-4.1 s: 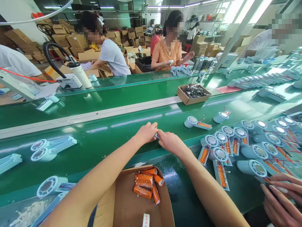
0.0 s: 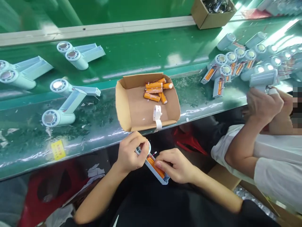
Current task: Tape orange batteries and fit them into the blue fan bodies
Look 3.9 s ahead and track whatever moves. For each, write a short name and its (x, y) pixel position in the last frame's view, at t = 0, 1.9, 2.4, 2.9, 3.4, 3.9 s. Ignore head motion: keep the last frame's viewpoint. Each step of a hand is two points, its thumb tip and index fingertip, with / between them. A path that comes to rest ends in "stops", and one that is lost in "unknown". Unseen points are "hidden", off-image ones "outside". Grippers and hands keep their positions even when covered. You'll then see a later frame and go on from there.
light blue fan body: (152, 164) (164, 45) (176, 39) stops
orange battery: (155, 166) hidden (180, 44) stops
white tape roll: (157, 113) (157, 113) (157, 113) (156, 123) (56, 139) (124, 133)
right hand: (154, 165)/(157, 173) (158, 44)/(165, 53) (152, 128)/(161, 124) (175, 123)/(176, 123) (147, 110)/(150, 102) (145, 99)/(144, 97)

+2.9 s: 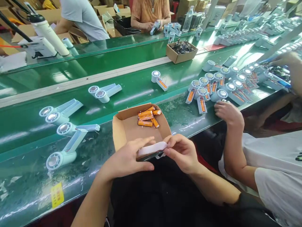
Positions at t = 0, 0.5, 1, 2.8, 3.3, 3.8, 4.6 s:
white tape roll: (150, 151) (64, 184) (123, 164) hidden hidden (97, 163) (97, 163)
orange battery: hidden hidden (141, 121) (147, 141) (188, 99) (183, 122) (158, 82)
light blue fan body: (107, 93) (107, 93) (107, 93) (107, 93) (107, 93) (107, 93) (143, 91)
left hand: (154, 161)/(155, 141) (53, 201)/(80, 186) (119, 165)/(125, 166) unknown
right hand: (164, 151)/(167, 149) (142, 138)/(144, 129) (140, 126)/(139, 125) (138, 165)/(141, 132) (184, 106)/(189, 89) (180, 124)/(187, 119) (155, 85)/(156, 78)

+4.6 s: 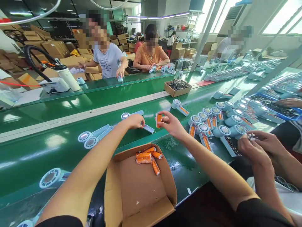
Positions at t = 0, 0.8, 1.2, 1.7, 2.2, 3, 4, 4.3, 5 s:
orange battery: (159, 120) (149, 122) (157, 125) hidden hidden hidden (172, 122) (178, 122) (177, 120)
light blue fan body: (144, 126) (147, 122) (153, 123) (153, 121) (159, 121) (163, 118) (170, 118) (173, 118) (173, 117)
left hand: (145, 125)/(141, 124) (151, 120)/(149, 118) (154, 119)/(152, 117) (156, 118)/(153, 117) (154, 118)/(156, 118) (159, 117)/(160, 117) (165, 116)/(167, 115) (166, 116)/(168, 115) (168, 114)/(171, 113)
right hand: (156, 124)/(157, 115) (149, 128)/(148, 124) (154, 121)/(155, 124) (152, 124)/(152, 123) (160, 124)/(158, 125) (160, 122)/(160, 122) (172, 120)/(170, 110) (177, 123)/(174, 121) (179, 120)/(177, 120)

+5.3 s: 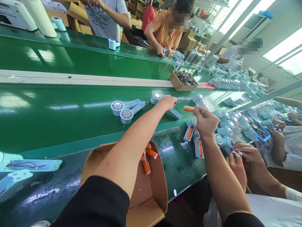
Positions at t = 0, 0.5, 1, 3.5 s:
orange battery: (189, 109) (191, 186) outside (172, 219)
light blue fan body: (173, 111) (178, 105) stops
left hand: (173, 105)/(173, 107) outside/(191, 163) outside (178, 209)/(178, 185)
right hand: (195, 108)/(195, 108) (203, 198)/(214, 202) outside/(190, 211) (235, 201)/(221, 192)

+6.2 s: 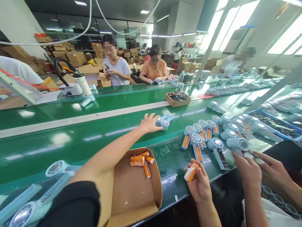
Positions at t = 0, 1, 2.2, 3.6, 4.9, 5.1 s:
white tape roll: hidden (74, 218) hidden outside (121, 222) outside
orange battery: (192, 172) (158, 141) (140, 131) (137, 153) stops
light blue fan body: (160, 121) (128, 133) hidden (131, 151) stops
light blue fan body: (167, 122) (154, 147) stops
orange battery: hidden hidden hidden hidden (128, 199) (125, 205)
orange battery: hidden hidden hidden hidden (144, 198) (145, 207)
left hand: (163, 128)/(160, 120) (124, 139)/(130, 135) unknown
right hand: (196, 168)/(195, 163) (160, 139)/(163, 132) (140, 134)/(139, 133) unknown

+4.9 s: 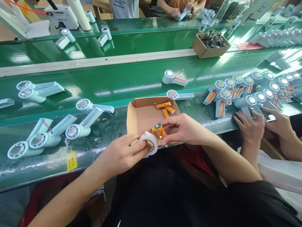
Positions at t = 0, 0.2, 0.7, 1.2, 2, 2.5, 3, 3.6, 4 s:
white tape roll: (149, 144) (150, 146) (153, 133) (103, 141) (103, 140) (103, 140) hidden hidden hidden
light blue fan body: (178, 95) (178, 95) (178, 95) (178, 95) (153, 85) (147, 89) (150, 88) (155, 89) (156, 88)
orange battery: (158, 129) (155, 133) (177, 119) (208, 108) (195, 88) (154, 82) (154, 87) hidden hidden
orange battery: (163, 134) (164, 139) (161, 134) (158, 129) stops
left hand: (141, 148)/(148, 147) (144, 151)/(149, 150) (155, 139)/(156, 140) (104, 142)/(108, 135) (146, 92)/(150, 90) (145, 86)/(146, 87) (149, 84)/(150, 85) (152, 83)/(153, 85) (158, 84)/(155, 83)
right hand: (158, 147)/(156, 134) (160, 151)/(159, 143) (171, 120)/(172, 114) (205, 106)/(215, 98) (192, 87)/(201, 78) (151, 85)/(150, 79) (153, 90)/(152, 86) (153, 89)/(152, 91) (157, 87)/(156, 88)

